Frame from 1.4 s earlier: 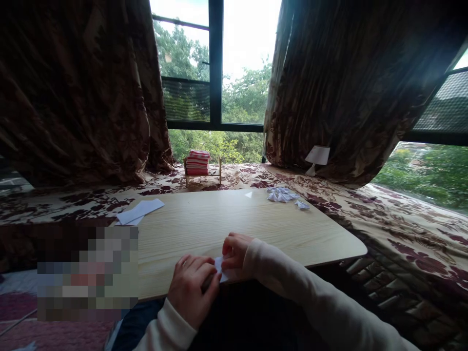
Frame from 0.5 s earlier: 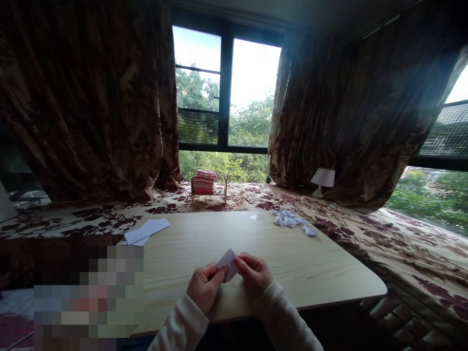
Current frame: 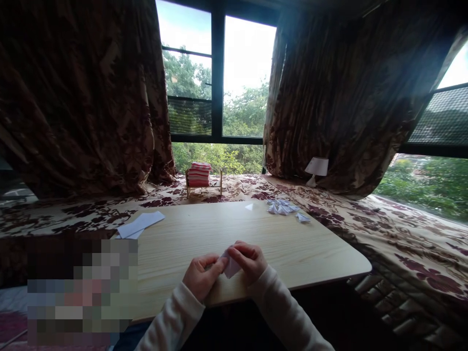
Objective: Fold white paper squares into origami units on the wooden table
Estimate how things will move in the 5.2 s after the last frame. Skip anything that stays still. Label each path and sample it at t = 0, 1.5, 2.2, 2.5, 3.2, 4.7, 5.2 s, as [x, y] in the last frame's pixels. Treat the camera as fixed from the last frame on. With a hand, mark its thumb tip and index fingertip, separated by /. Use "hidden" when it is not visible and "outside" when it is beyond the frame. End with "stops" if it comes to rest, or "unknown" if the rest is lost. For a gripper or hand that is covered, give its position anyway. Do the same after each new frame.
white origami paper: [231, 263] [231, 273] [230, 268] [223, 259] [233, 268] [226, 253] [228, 252]
left hand: [226, 261]/[226, 273] [236, 270]/[236, 283] [235, 270]/[238, 280] [231, 264]/[233, 266] [229, 263]/[231, 271] [222, 257]/[225, 256] [219, 247]/[223, 246]
right hand: [230, 250]/[228, 260] [227, 255]/[227, 266] [231, 246]/[230, 263] [229, 253]/[227, 258] [229, 251]/[228, 260] [232, 249]/[228, 243] [234, 246]/[232, 253]

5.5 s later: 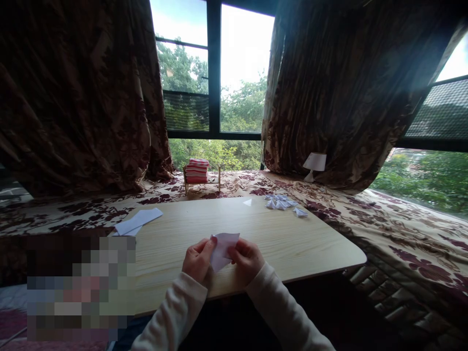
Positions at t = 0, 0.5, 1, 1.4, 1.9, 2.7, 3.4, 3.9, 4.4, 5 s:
white origami paper: [222, 251] [221, 251] [216, 242] [212, 240] [216, 246] [210, 246] [219, 256] [231, 272] [221, 260] [224, 268]
left hand: [217, 239]/[221, 249] [220, 239]/[223, 248] [214, 235]/[216, 245] [209, 237]/[206, 236] [215, 243]/[201, 226] [210, 241]/[197, 228] [207, 256]/[213, 230] [221, 275]/[230, 253] [218, 246]/[216, 249] [222, 246]/[222, 254]
right hand: [227, 250]/[222, 248] [224, 252]/[222, 246] [217, 264]/[216, 259] [227, 256]/[220, 249] [233, 242]/[233, 236] [222, 266]/[216, 257] [239, 255]/[234, 257] [234, 257]/[240, 266] [229, 250]/[230, 231] [229, 254]/[234, 226]

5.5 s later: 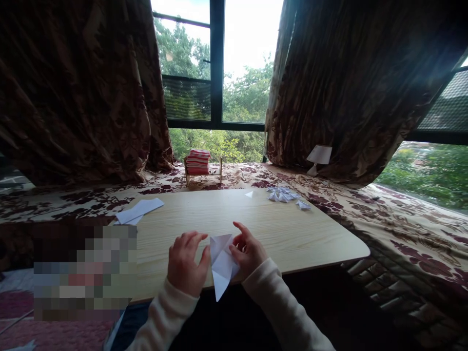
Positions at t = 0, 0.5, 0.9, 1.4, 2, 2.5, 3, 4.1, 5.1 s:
white origami paper: [222, 263] [225, 263] [225, 266] [225, 244] [228, 230] [227, 229] [230, 226] [232, 229] [233, 233]
left hand: [208, 245]/[209, 235] [223, 267]/[229, 258] [225, 266]/[231, 256] [225, 249]/[228, 241] [226, 241]/[233, 234] unknown
right hand: [232, 246]/[233, 222] [234, 249]/[234, 250] [230, 253]/[228, 251] [233, 236]/[230, 238] [237, 221]/[231, 229] [233, 227]/[233, 232] [237, 222]/[238, 225] [236, 228]/[236, 228] [236, 227]/[238, 232]

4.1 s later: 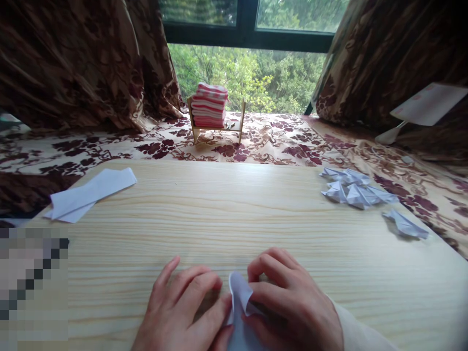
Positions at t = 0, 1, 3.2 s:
white origami paper: [240, 314] [240, 331] [241, 341]
left hand: [222, 313]/[236, 303] [227, 326]/[236, 308] [222, 345]/[230, 313]
right hand: [250, 307]/[251, 312] [251, 312]/[256, 320] outside/[245, 328]

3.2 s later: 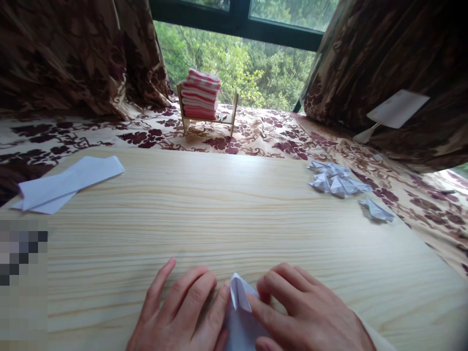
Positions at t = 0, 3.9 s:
left hand: [224, 319]/[230, 291] outside/[246, 307]
right hand: [251, 337]/[245, 303] [275, 318]/[239, 295]

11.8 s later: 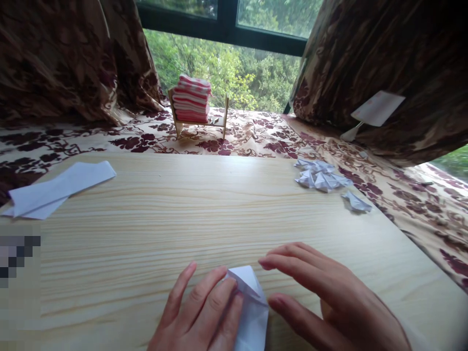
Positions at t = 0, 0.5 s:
white origami paper: [249, 307] [262, 309]
right hand: [277, 294]/[263, 267] [273, 287]/[267, 290]

